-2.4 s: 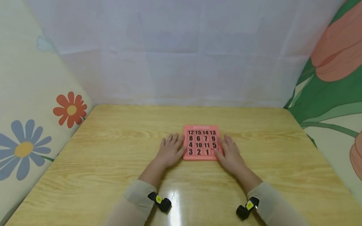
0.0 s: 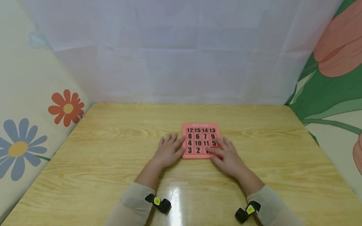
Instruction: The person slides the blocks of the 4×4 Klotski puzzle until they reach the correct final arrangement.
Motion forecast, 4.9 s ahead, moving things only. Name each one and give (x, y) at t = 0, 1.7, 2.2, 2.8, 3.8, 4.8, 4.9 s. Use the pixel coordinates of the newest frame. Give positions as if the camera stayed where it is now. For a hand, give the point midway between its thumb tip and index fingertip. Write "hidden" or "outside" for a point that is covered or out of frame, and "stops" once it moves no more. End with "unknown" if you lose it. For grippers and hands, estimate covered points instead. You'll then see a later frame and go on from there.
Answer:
pink number 2 tile: (198, 150) (198, 150) (198, 150) (201, 150) (206, 150) hidden hidden

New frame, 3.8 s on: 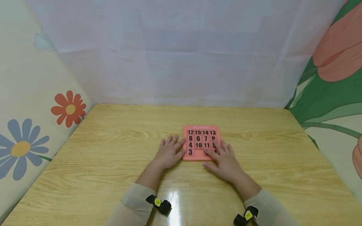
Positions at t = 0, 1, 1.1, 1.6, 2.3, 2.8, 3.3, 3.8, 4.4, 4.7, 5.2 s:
pink number 3 tile: (191, 152) (191, 152) (192, 152) (197, 152) stops
right hand: (191, 155) (179, 155) (179, 155) (183, 156) (187, 154) (182, 148) (179, 148) (180, 151) (180, 155) (180, 156) (181, 152)

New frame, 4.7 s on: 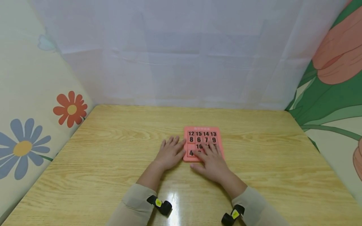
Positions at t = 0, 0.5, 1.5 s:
right hand: (180, 157) (181, 153) (181, 141)

